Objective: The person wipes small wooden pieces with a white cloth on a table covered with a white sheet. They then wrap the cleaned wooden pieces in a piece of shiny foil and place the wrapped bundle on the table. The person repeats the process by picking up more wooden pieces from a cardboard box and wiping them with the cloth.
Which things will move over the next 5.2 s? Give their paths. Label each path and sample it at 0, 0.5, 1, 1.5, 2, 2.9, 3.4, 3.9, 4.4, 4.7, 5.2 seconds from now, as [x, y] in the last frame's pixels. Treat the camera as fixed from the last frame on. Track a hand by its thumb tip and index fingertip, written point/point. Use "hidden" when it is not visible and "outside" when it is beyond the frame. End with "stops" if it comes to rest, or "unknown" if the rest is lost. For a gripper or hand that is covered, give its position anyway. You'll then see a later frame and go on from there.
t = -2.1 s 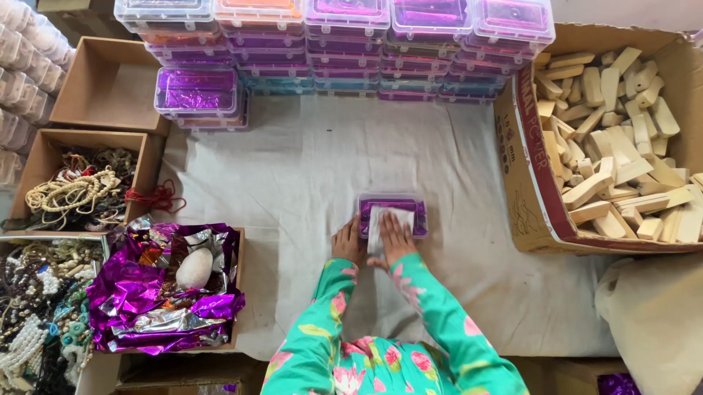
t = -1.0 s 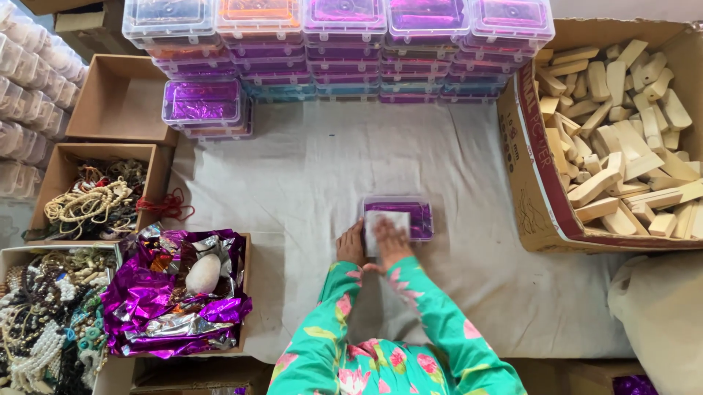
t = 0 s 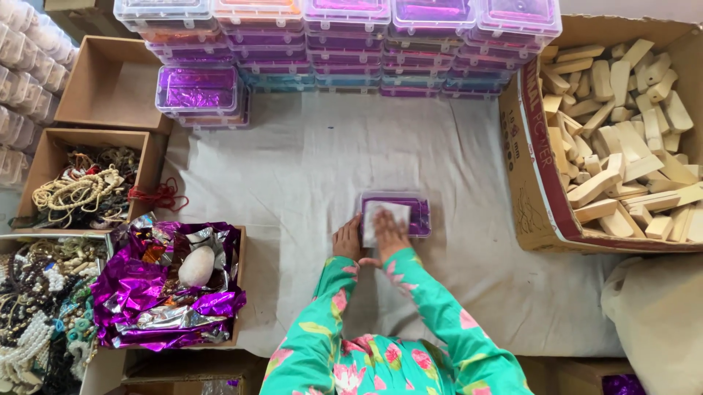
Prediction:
clear plastic box with purple foil bundles: [395, 214] [394, 213] [392, 213] [393, 213] [389, 213] [391, 214] [391, 216] [392, 218] [391, 217] [388, 220] [410, 255]
small white wiping cloth: [384, 219] [410, 212] [406, 218] [381, 222] [401, 218] [409, 216] [409, 232] [429, 258] [426, 260] [428, 259] [440, 272]
left hand: [361, 236]/[357, 213] [373, 239]/[358, 212] [376, 243]/[369, 218] [359, 235]/[362, 216] [368, 242]/[356, 215] [368, 239]/[356, 214] [365, 241]/[355, 216] [376, 255]/[347, 229] [397, 247]/[397, 208] [390, 241]/[397, 214] [413, 270]/[407, 246]
right hand: [361, 262]/[381, 213] [383, 240]/[405, 200] [404, 240]/[399, 215] [361, 265]/[367, 220] [380, 263]/[388, 219] [379, 248]/[401, 208] [412, 249]/[403, 236] [436, 272]/[427, 262] [434, 274]/[426, 263] [434, 273]/[427, 264] [450, 247]/[441, 241]

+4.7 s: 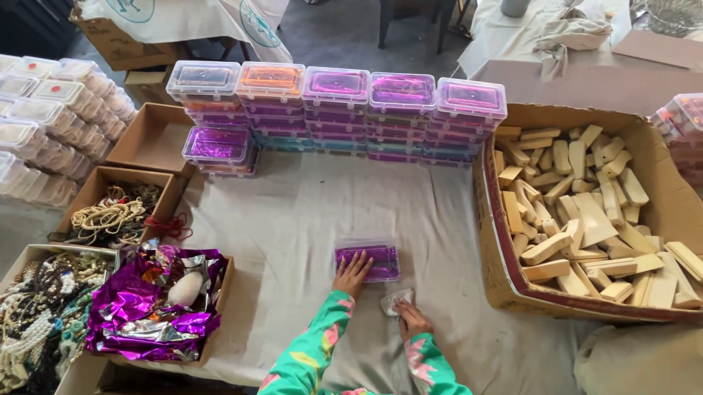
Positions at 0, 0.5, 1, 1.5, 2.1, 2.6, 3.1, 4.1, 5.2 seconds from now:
clear plastic box with purple foil bundles: [366, 262] [381, 295] [377, 292] [369, 253] [351, 243] [352, 247] [354, 246] [262, 203] [214, 126]
small white wiping cloth: [397, 301] [410, 316] hidden hidden [383, 252] [383, 243] [386, 259] [410, 287] [417, 290]
left hand: [367, 283]/[372, 256] [378, 307]/[377, 285] [367, 291]/[368, 279] [351, 269]/[358, 243] [334, 274]/[345, 257] [337, 272]/[333, 252] [346, 274]/[333, 247] [271, 230]/[275, 211] [232, 157]/[218, 132]
right hand: [402, 315]/[395, 305] [420, 291]/[413, 286] [386, 305]/[387, 279] [384, 271]/[385, 241] [380, 249]/[392, 241] [357, 274]/[377, 239] [395, 276]/[383, 264] [413, 290]/[416, 281] [421, 291]/[426, 283]

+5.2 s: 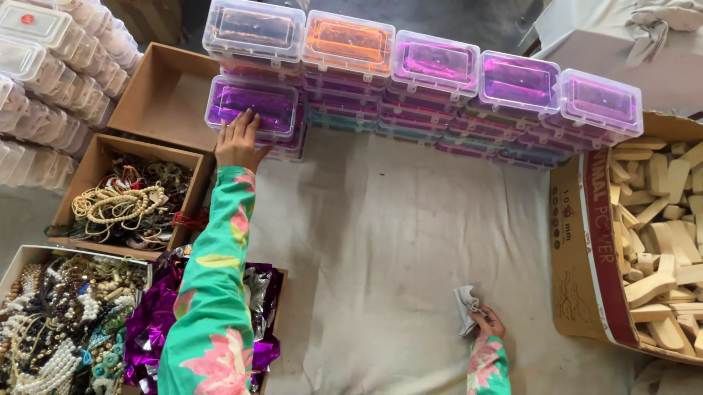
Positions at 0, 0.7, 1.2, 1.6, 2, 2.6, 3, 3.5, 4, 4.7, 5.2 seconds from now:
small white wiping cloth: [467, 308] [464, 305] [460, 304] [462, 307] [457, 339] [450, 316] [450, 319] [451, 318] [450, 318] [453, 323] [455, 326]
small pale wooden piece: [649, 289] [649, 289] [649, 289] [649, 289] [649, 289] [649, 289] [641, 288] [676, 290] [632, 268] [640, 265] [643, 265]
left hand: [271, 148]/[257, 114] [282, 149]/[280, 115] [351, 227]/[330, 189] outside/[442, 373] [459, 355]/[449, 319] [445, 308]/[439, 303] [446, 312]/[441, 307] [447, 310]/[443, 305] [444, 310]/[441, 306] [450, 316]/[447, 312] [450, 319]/[448, 314]
right hand: [472, 311]/[477, 301] [469, 308]/[475, 299] [465, 306]/[471, 296] [465, 310]/[466, 301] [458, 337]/[452, 322] [673, 302]/outside [637, 291]/[682, 284] [684, 294]/outside [639, 273]/[661, 269] [641, 271]/[675, 266] [628, 278]/[672, 268]

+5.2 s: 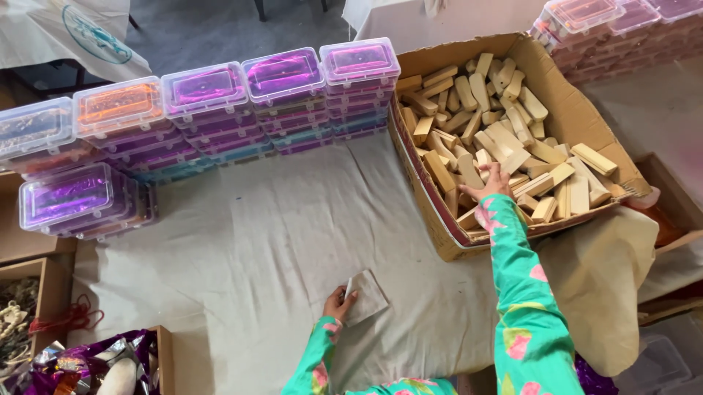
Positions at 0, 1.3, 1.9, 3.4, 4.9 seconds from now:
small white wiping cloth: [364, 296] [372, 293] [365, 299] [330, 285] [343, 279]
small pale wooden piece: [470, 173] [335, 261] [336, 262] [341, 272] [349, 271]
small pale wooden piece: [485, 166] [330, 241] stops
left hand: [355, 292]/[356, 289] [364, 291]/[363, 287] [352, 282]/[349, 273] [329, 300]/[327, 276] [338, 297]/[332, 277]
right hand: [461, 189]/[485, 166] [344, 266]/[342, 238] [380, 303]/[367, 296] [335, 295]/[331, 284] [357, 286]/[340, 275]

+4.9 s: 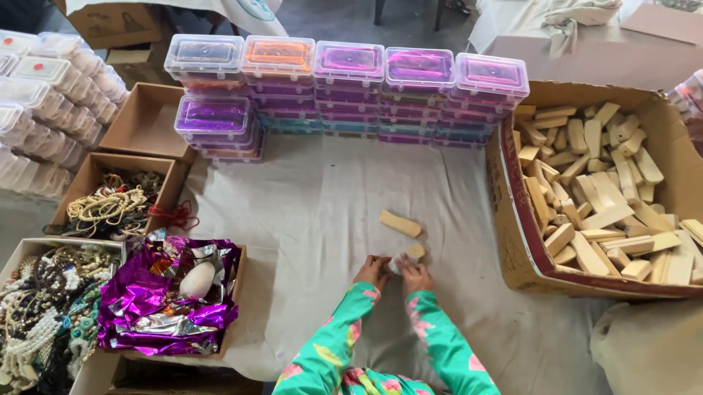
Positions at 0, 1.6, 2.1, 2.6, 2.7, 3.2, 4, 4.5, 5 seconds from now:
right hand: [409, 274]/[397, 259] [421, 274]/[409, 251] [421, 274]/[409, 251] [421, 274]/[410, 253] [420, 275]/[408, 253] [418, 275]/[406, 252] [417, 278]/[401, 260] [412, 276]/[399, 260] [399, 287]/[386, 269]

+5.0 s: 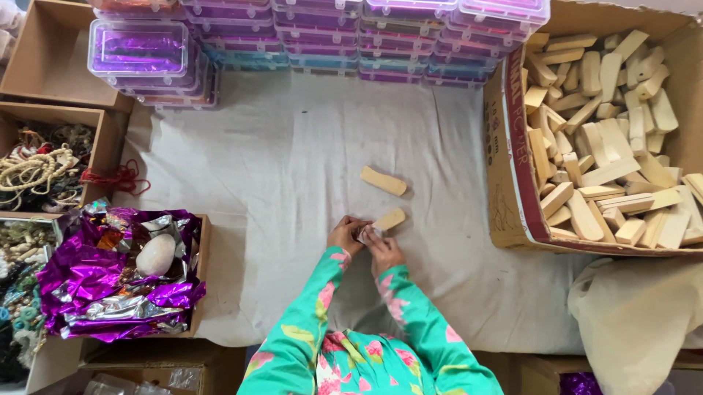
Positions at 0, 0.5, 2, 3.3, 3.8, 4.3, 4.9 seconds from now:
small white wiping cloth: [368, 234] [364, 234] [382, 219] [365, 231] [368, 230] [371, 230] [386, 215]
right hand: [381, 249]/[367, 232] [382, 243]/[367, 226] [394, 234]/[376, 218] [384, 242]/[366, 224] [389, 241]/[372, 225] [386, 245]/[372, 225] [398, 233]/[381, 213]

